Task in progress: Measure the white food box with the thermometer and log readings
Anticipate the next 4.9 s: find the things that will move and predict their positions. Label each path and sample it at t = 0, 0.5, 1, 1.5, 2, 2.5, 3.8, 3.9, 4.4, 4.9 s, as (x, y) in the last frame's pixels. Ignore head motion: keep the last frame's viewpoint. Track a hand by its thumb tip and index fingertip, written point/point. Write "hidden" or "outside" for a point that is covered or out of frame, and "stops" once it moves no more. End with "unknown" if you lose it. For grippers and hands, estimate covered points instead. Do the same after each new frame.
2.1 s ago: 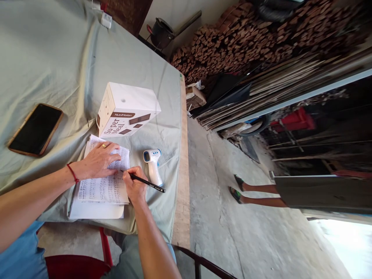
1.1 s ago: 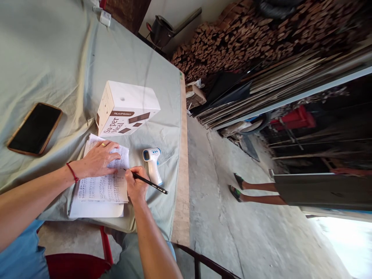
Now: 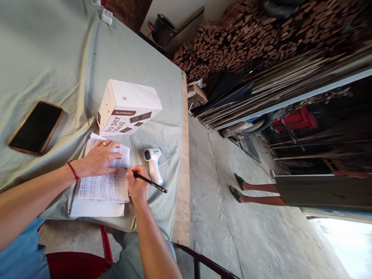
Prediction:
white and blue infrared thermometer: (153, 162) (153, 162) (152, 158) (155, 155) (139, 151) (139, 152) (153, 159) stops
black pen: (149, 181) (137, 183) (134, 179) (134, 179) (134, 179) (134, 179) (133, 174) (137, 174) (165, 186) (154, 178)
left hand: (116, 168)/(118, 160) (106, 138)/(105, 135) unknown
right hand: (130, 169)/(130, 174) (140, 169)/(133, 159) (148, 166)/(152, 157) (153, 163)/(149, 155) (141, 160)/(136, 151) (139, 160)/(137, 151) (128, 169)/(129, 162) (132, 169)/(131, 160) (149, 169)/(144, 165) (133, 169)/(132, 171)

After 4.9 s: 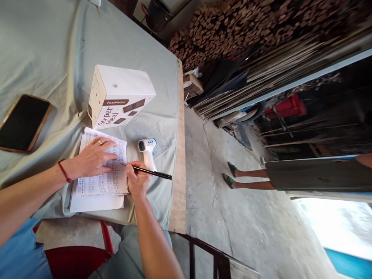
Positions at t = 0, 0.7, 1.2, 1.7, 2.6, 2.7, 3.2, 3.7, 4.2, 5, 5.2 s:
white Super Meal food box: (119, 96) (119, 96) (119, 96) (119, 96) (119, 96) (119, 96) (119, 96) (118, 97) (120, 101) (126, 102) (126, 103)
white and blue infrared thermometer: (148, 153) (148, 153) (148, 153) (148, 153) (148, 153) (148, 153) (148, 153) (148, 153) (153, 149) (136, 145) (136, 145)
black pen: (149, 171) (143, 174) (145, 173) (145, 173) (145, 175) (145, 175) (149, 179) (132, 180) stops
left hand: (111, 169)/(115, 160) (112, 170)/(116, 163) (112, 170)/(116, 163) (112, 170)/(116, 163) (112, 170)/(115, 163) (113, 170)/(115, 163) (113, 168)/(114, 163) (97, 120)/(88, 107) (102, 122)/(94, 105) (105, 126)/(101, 111) (106, 126)/(102, 111)
right hand: (128, 164)/(128, 166) (125, 164)/(124, 166) (126, 164)/(125, 167) (126, 164)/(126, 167) (127, 164)/(126, 167) (128, 164)/(127, 167) (132, 163)/(130, 164) (141, 162)/(135, 153) (149, 157)/(150, 150) (137, 155)/(137, 144) (138, 155)/(138, 145)

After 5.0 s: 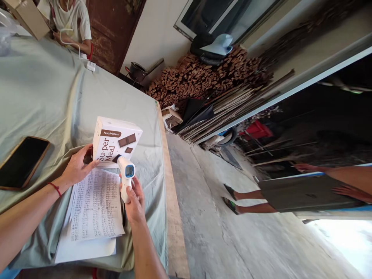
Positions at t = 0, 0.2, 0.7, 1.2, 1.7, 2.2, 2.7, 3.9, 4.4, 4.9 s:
white Super Meal food box: (116, 142) (116, 142) (115, 141) (116, 142) (108, 137) stops
white and blue infrared thermometer: (126, 177) (126, 177) (126, 176) (128, 178) (143, 179) (143, 184) stops
black pen: (124, 212) (124, 212) (124, 212) (124, 212) (124, 212) (129, 208) (139, 206) (133, 207) stops
left hand: (99, 160)/(97, 146) (100, 160)/(97, 147) (99, 160)/(96, 146) (100, 161)/(96, 147) (90, 156)/(85, 144) (105, 187)/(106, 183) (103, 209)/(110, 189) (105, 210)/(110, 200) stops
right hand: (128, 187)/(129, 175) (129, 186)/(129, 176) (128, 186)/(127, 176) (131, 187)/(129, 177) (141, 185)/(145, 182) (130, 195)/(129, 186) (132, 195)/(126, 190) (120, 197)/(119, 201) stops

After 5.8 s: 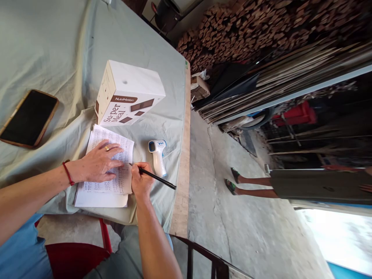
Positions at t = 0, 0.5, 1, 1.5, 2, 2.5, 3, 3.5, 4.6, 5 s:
white Super Meal food box: (127, 93) (127, 93) (126, 91) (133, 95) (132, 96) (131, 99) (117, 91) (124, 88) stops
white and blue infrared thermometer: (158, 155) (158, 155) (157, 147) (143, 139) (143, 139) (145, 142) (160, 149) (160, 153) stops
black pen: (154, 176) (150, 181) (162, 175) (162, 175) (162, 175) (162, 175) (162, 175) (158, 166) (161, 176) (154, 176)
left hand: (115, 174)/(120, 168) (114, 162)/(110, 162) (102, 118)/(96, 92) (109, 113)/(104, 102) (109, 116)/(104, 102) (106, 122)/(94, 96) (93, 111)/(82, 100) (115, 156)/(115, 149) (112, 164)/(120, 162) (111, 165)/(120, 161)
right hand: (135, 165)/(133, 168) (140, 163)/(136, 160) (149, 155)/(154, 148) (142, 153)/(137, 140) (141, 152)/(138, 141) (146, 155)/(141, 143) (153, 156)/(157, 151) (133, 163)/(135, 154) (130, 164)/(127, 164) (129, 165)/(126, 164)

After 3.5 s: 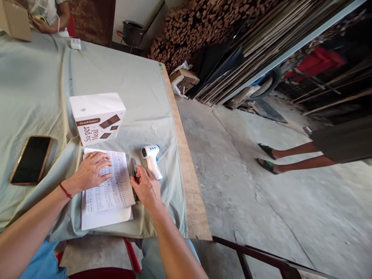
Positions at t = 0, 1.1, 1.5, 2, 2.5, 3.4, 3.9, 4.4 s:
black pen: (135, 177) (145, 185) (142, 185) (143, 185) (144, 186) (145, 186) (130, 181) (131, 183)
left hand: (112, 173)/(111, 167) (112, 182)/(119, 177) (112, 182)/(119, 177) (112, 182)/(119, 176) (112, 182)/(120, 176) (112, 182)/(120, 177) (88, 143)/(77, 134) unknown
right hand: (132, 175)/(132, 166) (127, 177)/(125, 178) (127, 178)/(124, 178) (128, 178)/(125, 178) (129, 178)/(127, 179) (130, 177)/(129, 179) (139, 172)/(127, 164) (145, 165)/(149, 158)

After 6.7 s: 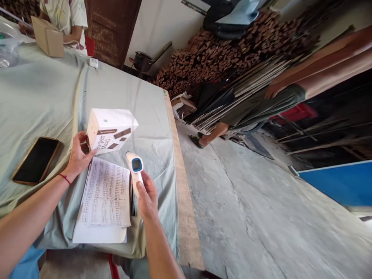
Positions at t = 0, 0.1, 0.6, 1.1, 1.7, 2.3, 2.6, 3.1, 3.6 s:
white and blue infrared thermometer: (136, 170) (140, 169) (148, 177) stops
black pen: (132, 198) (132, 198) (132, 198) (137, 192) (140, 196) stops
left hand: (97, 150)/(86, 134) (92, 147)/(84, 136) (101, 161)/(105, 156) (94, 156)/(103, 150) (111, 192)/(117, 187) stops
right hand: (138, 181)/(138, 171) (141, 180)/(144, 172) (132, 187)/(135, 182) (140, 189)/(134, 179) (136, 186)/(128, 182) (127, 188)/(127, 190) (125, 188)/(125, 191) (124, 189)/(122, 190) (124, 187)/(123, 189)

